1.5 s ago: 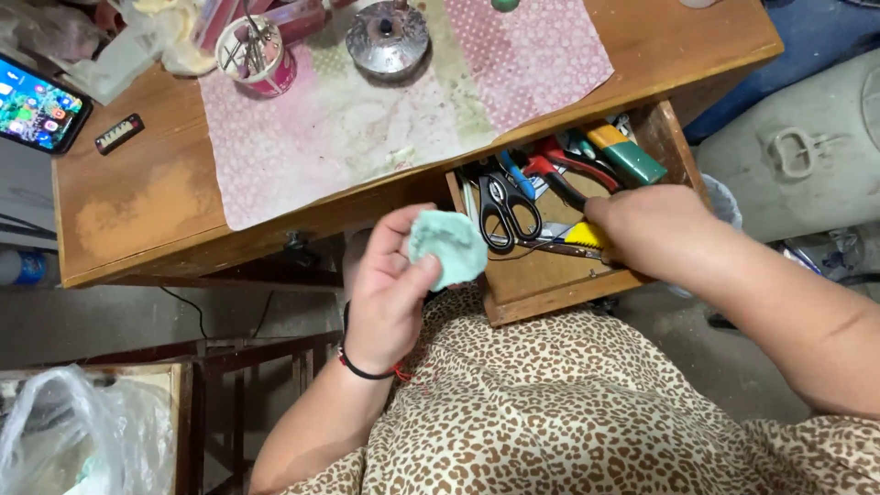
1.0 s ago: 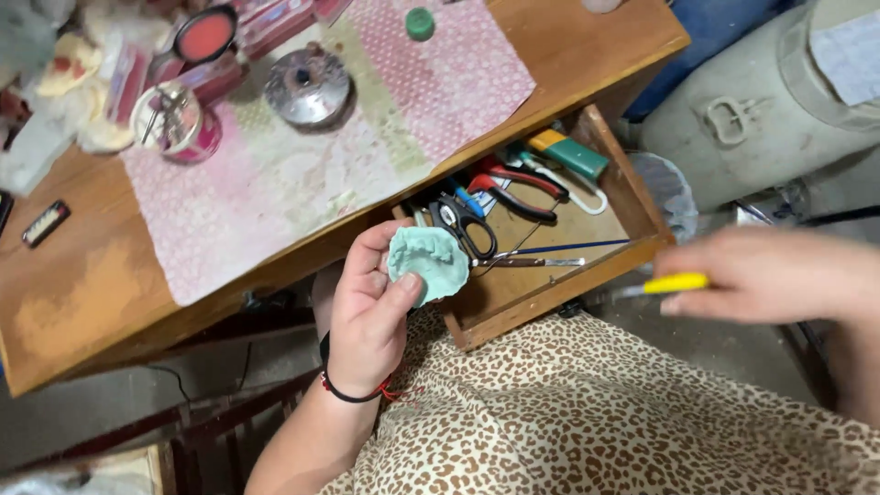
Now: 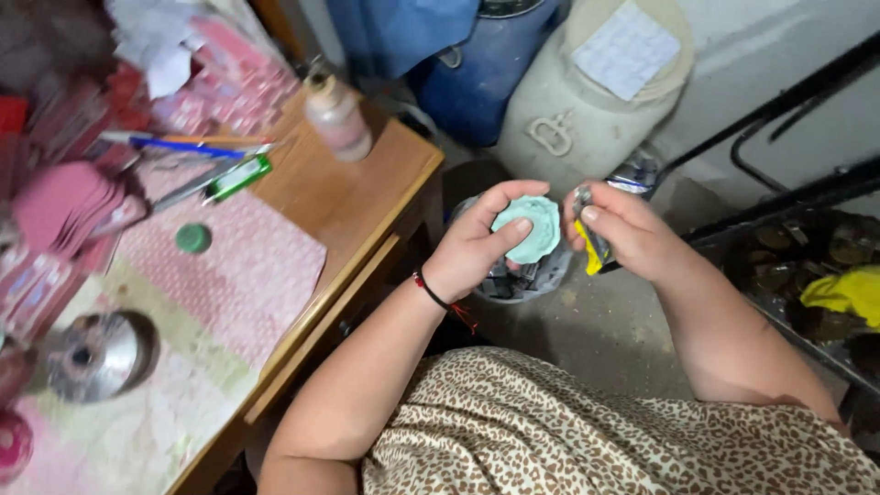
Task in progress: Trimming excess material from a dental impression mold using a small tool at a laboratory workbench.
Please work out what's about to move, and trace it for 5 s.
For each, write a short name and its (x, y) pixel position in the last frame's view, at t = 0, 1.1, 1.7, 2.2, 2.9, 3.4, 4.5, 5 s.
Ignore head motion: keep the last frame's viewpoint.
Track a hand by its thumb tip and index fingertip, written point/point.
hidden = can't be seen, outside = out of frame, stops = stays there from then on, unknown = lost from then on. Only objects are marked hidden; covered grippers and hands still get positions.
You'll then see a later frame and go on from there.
mint green dental mold: (527, 228) (522, 216) (507, 212) (498, 211) (486, 214) (499, 238) (511, 250) (491, 242)
yellow utility knife: (590, 234) (564, 210) hidden hidden (568, 227) (584, 244) (610, 269) (549, 235)
left hand: (530, 226)/(540, 189) (524, 202)/(531, 185) (505, 200)/(502, 190) (494, 202)/(483, 189) (491, 214)/(472, 184) (503, 234)/(478, 220) (506, 257)/(508, 204) (497, 240)/(494, 194)
right hand: (579, 215)/(563, 219) (533, 259)/(555, 196) (533, 225)/(534, 219) (529, 208)/(526, 239) (541, 212)/(545, 196) (549, 264)/(549, 219) (547, 293)/(566, 242) (538, 281)/(524, 215)

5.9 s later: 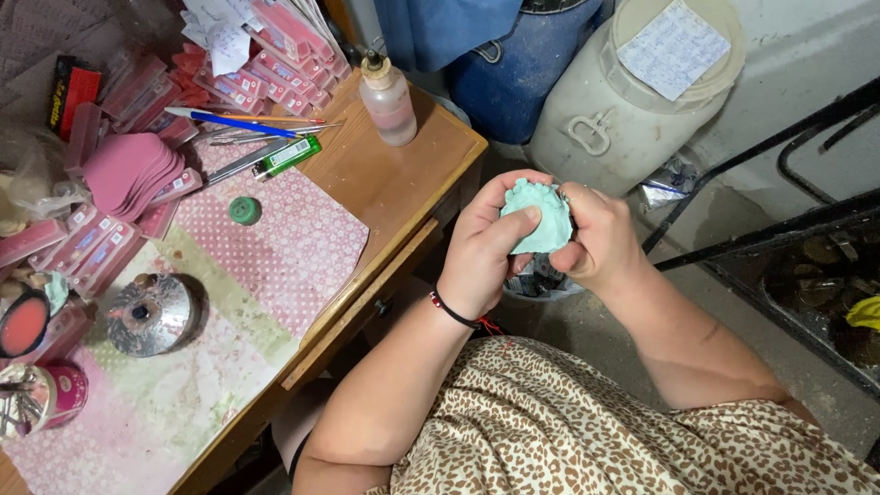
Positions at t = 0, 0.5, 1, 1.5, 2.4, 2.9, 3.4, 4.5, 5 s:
mint green dental mold: (536, 216) (532, 215) (515, 198) (548, 216) (543, 222) (536, 215) (524, 205) (551, 237) (549, 264)
yellow utility knife: (576, 221) (567, 219) hidden hidden hidden hidden hidden (594, 246) (590, 240)
left hand: (535, 210)/(546, 177) (530, 207)/(540, 176) (515, 194)/(504, 159) (554, 256)/(539, 171) (565, 263)/(539, 186) (561, 255)/(527, 181) (555, 237)/(513, 173) (575, 285)/(545, 184) (558, 320)/(561, 227)
right hand: (561, 278)/(559, 218) (546, 270)/(560, 212) (548, 217)/(548, 223) (595, 216)/(573, 208) (568, 250)/(574, 225) (560, 224)/(567, 248) (561, 220)/(564, 241) (594, 219)/(569, 215) (589, 301)/(559, 236)

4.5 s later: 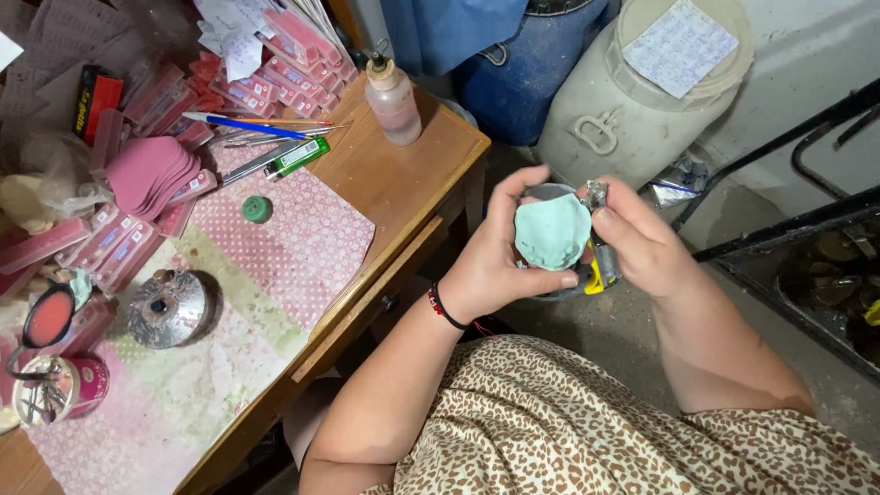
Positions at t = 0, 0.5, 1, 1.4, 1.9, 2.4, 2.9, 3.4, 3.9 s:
mint green dental mold: (553, 231) (550, 257) (541, 262) (541, 230) (546, 237) (541, 224) (537, 222) (528, 220) (532, 230)
yellow utility knife: (597, 241) (593, 234) (581, 240) (585, 217) (589, 234) hidden hidden hidden (574, 231)
left hand: (577, 278)/(546, 179) (560, 312)/(562, 222) (543, 313)/(555, 227) (552, 284)/(548, 183) (563, 287)/(555, 187) (562, 261)/(545, 187) (558, 253)/(538, 189) (557, 248)/(529, 186) (551, 275)/(538, 181)
right hand: (596, 214)/(571, 211) (591, 294)/(562, 231) (578, 298)/(552, 234) (586, 257)/(567, 209) (564, 296)/(554, 216) (557, 253)/(575, 233) (560, 240)/(568, 244) (553, 227)/(556, 251) (542, 274)/(569, 217)

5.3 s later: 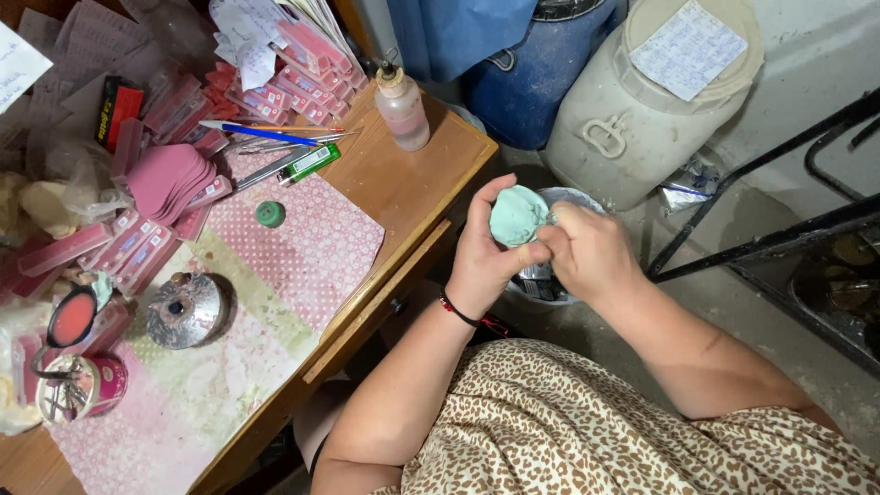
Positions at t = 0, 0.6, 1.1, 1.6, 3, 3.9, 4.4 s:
mint green dental mold: (518, 216) (518, 234) (511, 230) (516, 234) (498, 223) (199, 430) (135, 426)
yellow utility knife: (553, 219) (555, 234) (543, 232) (553, 235) (595, 269) (182, 348) (103, 393)
small lined waste bin: (553, 247) (553, 247) (553, 247) (553, 247) (554, 253) (463, 316) (463, 316)
left hand: (549, 253)/(509, 178) (518, 230)/(528, 197) (513, 222)/(516, 192) (512, 225)/(523, 199) (502, 239)/(489, 188) (203, 435)/(181, 392) (168, 459)/(112, 409)
right hand: (537, 231)/(561, 237) (534, 257)/(562, 229) (535, 241)/(549, 231) (531, 261)/(558, 226) (607, 287)/(600, 266) (364, 236)/(326, 224) (294, 157)/(285, 152)

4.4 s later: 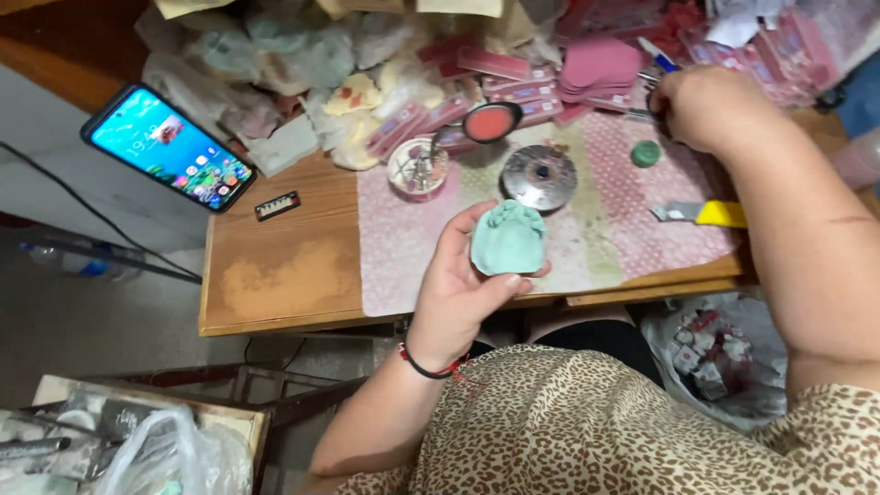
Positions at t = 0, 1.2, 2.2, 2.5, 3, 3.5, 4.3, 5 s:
mint green dental mold: (509, 239) (537, 262) (543, 270) (534, 273) (541, 289) stops
metal scalpel: (641, 114) (658, 205) (732, 264) (708, 292) (643, 362) (637, 368) (647, 369) (634, 365)
left hand: (522, 284)/(493, 212) (554, 305)/(520, 223) (564, 315)/(530, 228) (557, 316)/(519, 229) (561, 335)/(532, 238) stops
right hand: (675, 120)/(658, 109) (676, 195)/(655, 187) (771, 252)/(795, 257) (713, 308)/(700, 276) (626, 365)/(637, 362) (612, 367)/(629, 367) (625, 369)/(621, 345) (606, 363)/(619, 358)

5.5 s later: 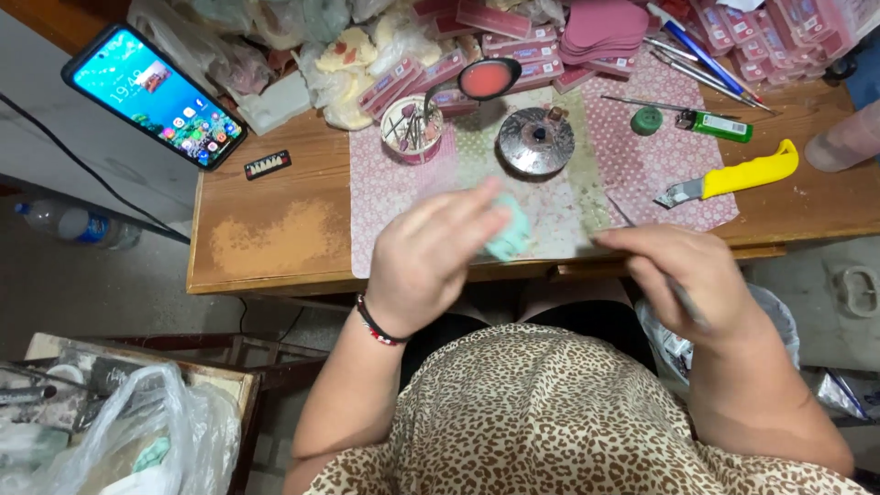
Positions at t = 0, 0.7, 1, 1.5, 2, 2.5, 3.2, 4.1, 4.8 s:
mint green dental mold: (506, 228) (369, 276) (475, 227) (495, 207) (495, 207) (495, 207) (495, 207) (530, 206) hidden
yellow utility knife: (730, 176) (730, 176) (730, 176) (731, 173) (719, 181) (708, 309) hidden hidden hidden
wooden desk drawer: (743, 254) (743, 254) (743, 254) (743, 254) (635, 263) (653, 313) (646, 260) hidden hidden
metal scalpel: (663, 269) (454, 348) (706, 212) (741, 189) (751, 189) (736, 311) (664, 185) (696, 153) hidden
left hand: (462, 250)/(499, 213) (406, 312)/(330, 227) (491, 259)/(458, 198) (502, 253)/(454, 179) (646, 326)/(661, 277) (679, 396)/(690, 350) (634, 318)/(645, 286) (542, 240)/(515, 186) (292, 372)/(283, 354)
right hand: (623, 264)/(606, 247) (427, 362)/(427, 330) (673, 223)/(681, 212) (710, 185)/(726, 193) (705, 189)/(735, 192) (690, 308)/(712, 312) (701, 197)/(678, 196) (578, 160)/(590, 136) unknown

